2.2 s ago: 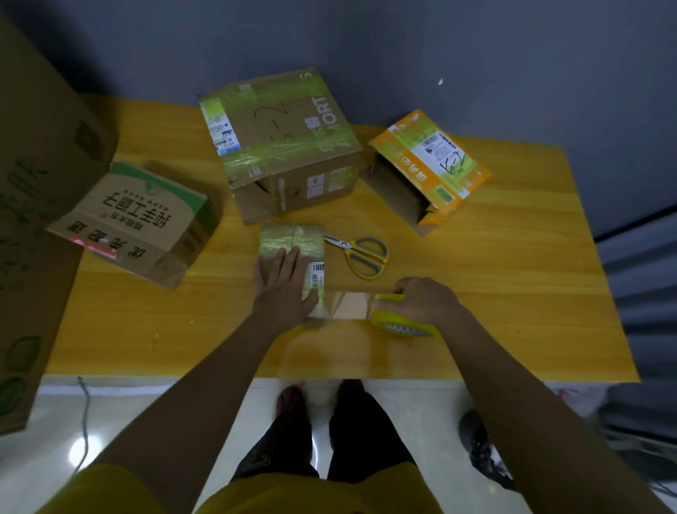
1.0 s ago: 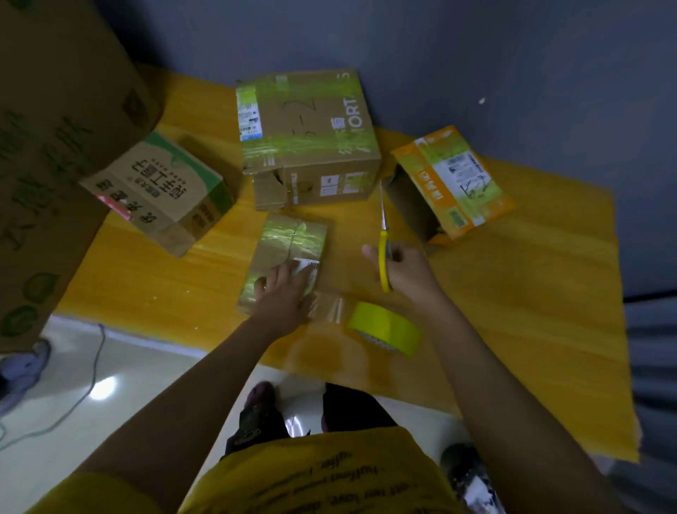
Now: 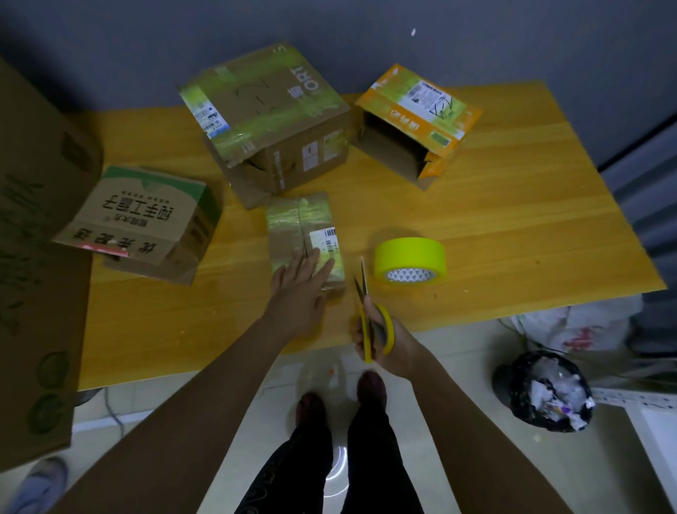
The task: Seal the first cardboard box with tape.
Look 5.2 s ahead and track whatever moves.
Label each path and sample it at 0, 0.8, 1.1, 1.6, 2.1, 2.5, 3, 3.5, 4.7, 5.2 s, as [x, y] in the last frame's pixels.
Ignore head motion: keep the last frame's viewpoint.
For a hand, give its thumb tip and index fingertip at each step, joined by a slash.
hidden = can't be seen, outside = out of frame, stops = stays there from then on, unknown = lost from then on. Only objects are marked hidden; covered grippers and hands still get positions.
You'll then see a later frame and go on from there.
yellow packing tape roll: [409, 260] [409, 260] [409, 260] [433, 235] [431, 237] [426, 215] [423, 221] stops
yellow-handled scissors: [369, 314] [391, 319] [424, 272] [466, 225] [468, 234] stops
left hand: [322, 290]/[331, 254] [312, 285]/[323, 253] [329, 275]/[324, 250] [414, 240]/[399, 232] [416, 230]/[405, 235] [337, 226]/[336, 218] [306, 243]/[300, 233] [306, 244]/[301, 235] [307, 247]/[300, 231] [302, 243]/[302, 226]
right hand: [361, 299]/[359, 328] [377, 299]/[380, 338] [401, 262]/[412, 289] [467, 233]/[484, 247] [444, 234]/[425, 218] [431, 238]/[424, 218] [345, 261]/[348, 259] [350, 268]/[353, 267] [334, 269]/[341, 251] [329, 264]/[333, 262]

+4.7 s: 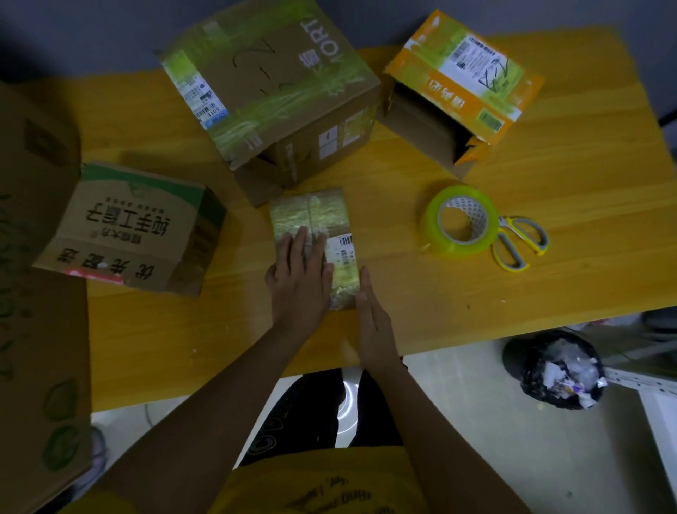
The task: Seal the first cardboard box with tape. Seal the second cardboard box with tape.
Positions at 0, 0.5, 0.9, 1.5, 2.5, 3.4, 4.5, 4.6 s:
small taped cardboard box: [315, 248] [315, 248] [334, 255] [639, 87] [547, 56] stops
orange cardboard box: [459, 92] [459, 92] [459, 92] [450, 85] [444, 87] [427, 125] [355, 243] [360, 236]
left hand: [328, 262]/[318, 239] [322, 260]/[321, 235] [327, 231]/[321, 225] [539, 94]/[536, 86] [470, 73]/[464, 72] [419, 82]/[383, 90] [334, 260]/[265, 180] [349, 261]/[275, 178]
right hand: [360, 291]/[366, 265] [354, 285]/[355, 273] [372, 251]/[377, 238] outside [510, 84]/[486, 60] [521, 104]/[501, 84] [408, 221]/[421, 235] [405, 211]/[421, 226]

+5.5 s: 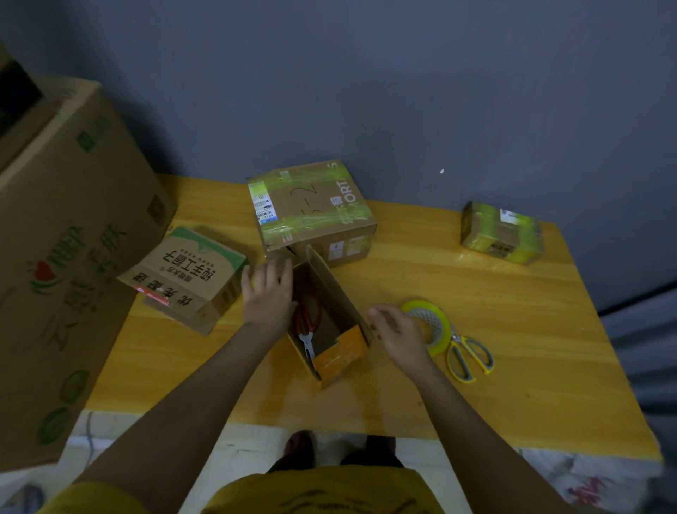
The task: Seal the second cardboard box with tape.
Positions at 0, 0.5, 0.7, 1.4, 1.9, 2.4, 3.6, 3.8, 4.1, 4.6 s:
yellow packing tape roll: [423, 327] [423, 329] [421, 328] [369, 294] [331, 319] [309, 358] [299, 439] [296, 434] [283, 425] [293, 427]
orange cardboard box: [324, 316] [318, 313] [315, 313] [273, 314] stops
left hand: [297, 297]/[285, 253] [375, 287]/[369, 283] [367, 292]/[334, 273] [312, 311]/[299, 288] [314, 306]/[318, 298] [285, 314]/[282, 324] [268, 369]/[292, 365] [250, 341]/[274, 312] [268, 362]/[260, 390] [276, 366]/[273, 372]
right hand: [370, 311]/[367, 311] [404, 353]/[409, 325] [409, 351]/[404, 325] [375, 309]/[371, 290] [318, 337]/[318, 318] [288, 354]/[302, 367] [284, 416]/[287, 436] [283, 410]/[286, 417] [275, 414]/[272, 424] [281, 429]/[279, 415]

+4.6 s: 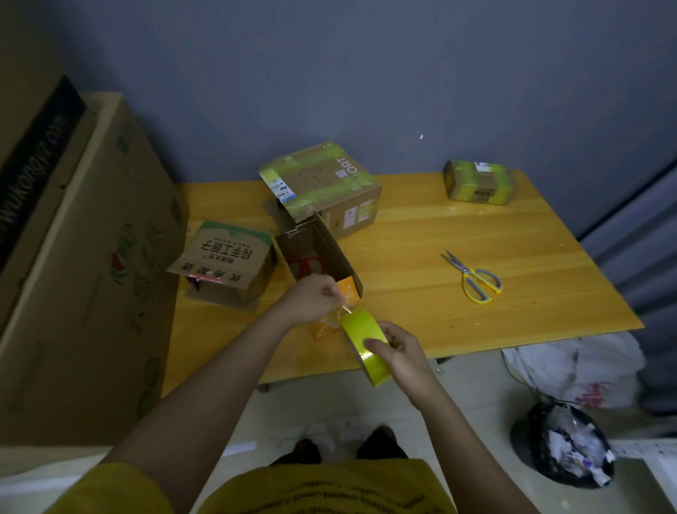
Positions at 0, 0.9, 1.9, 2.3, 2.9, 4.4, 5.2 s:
yellow packing tape roll: [367, 344] [358, 347] [365, 347] [387, 349] [418, 297] [411, 295] [411, 295]
orange cardboard box: [318, 272] [318, 272] [318, 272] [318, 272] [320, 275] [314, 286] [322, 282]
left hand: [343, 297]/[342, 302] [333, 301]/[331, 298] [325, 287]/[336, 289] [337, 291]/[351, 296] [315, 267]/[318, 246] [273, 290]/[261, 280] [292, 235]/[294, 230]
right hand: [364, 339]/[358, 330] [353, 327]/[349, 329] [356, 316]/[367, 319] [378, 317]/[381, 308] [408, 286]/[423, 265] [351, 276]/[343, 270] [313, 239]/[304, 237]

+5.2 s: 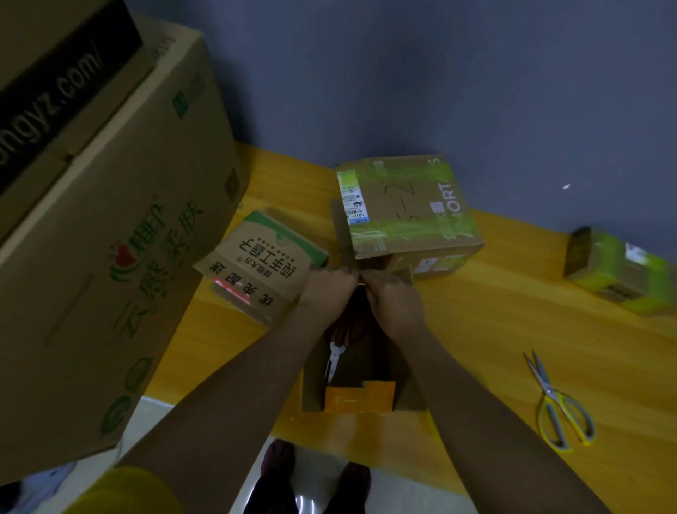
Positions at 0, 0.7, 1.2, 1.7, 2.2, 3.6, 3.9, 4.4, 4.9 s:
yellow packing tape roll: [469, 425] [469, 425] [469, 425] [469, 425] [469, 425] [506, 447] [524, 449] [511, 437] [515, 470]
left hand: [346, 276]/[351, 267] [352, 297]/[343, 249] [367, 404]/[364, 383] [364, 403]/[361, 405] [365, 395]/[359, 412] [513, 444]/[500, 389] [519, 432]/[512, 412] [490, 379]/[486, 378] [474, 388]/[469, 398]
right hand: [370, 289]/[360, 280] [384, 295]/[380, 259] [372, 397]/[368, 372] [372, 401]/[369, 394] [368, 396]/[366, 386] [514, 480]/[505, 435] [531, 484]/[520, 438] [546, 499]/[526, 442] outside/[533, 484]

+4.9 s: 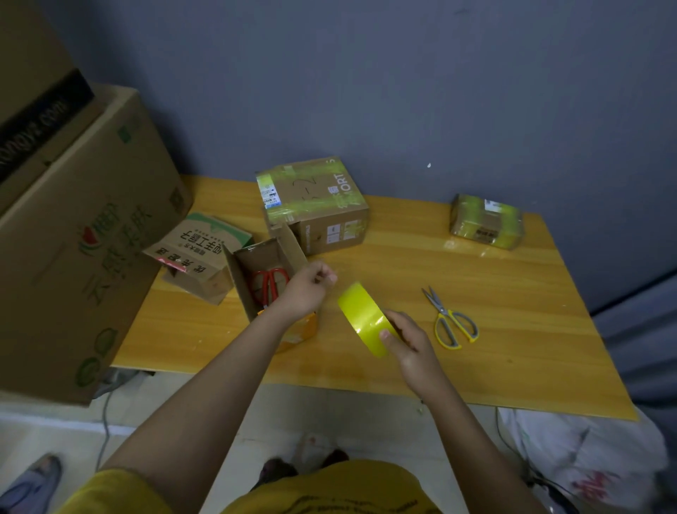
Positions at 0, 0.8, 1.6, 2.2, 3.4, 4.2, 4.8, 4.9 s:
yellow packing tape roll: [367, 318] [299, 365] [305, 359] [308, 378] [312, 382] [312, 378] stops
left hand: [335, 273]/[333, 280] [270, 321]/[269, 322] [281, 296]/[278, 301] [276, 275]/[274, 280] [290, 296]/[278, 289] [289, 295]/[278, 289] [288, 290]/[280, 296] [287, 290]/[279, 295]
right hand: [375, 329]/[370, 315] [299, 356]/[296, 361] [301, 338]/[304, 348] [303, 337]/[319, 372] [306, 337]/[318, 368] [305, 334]/[318, 364] [303, 329]/[316, 357] [303, 329]/[315, 357]

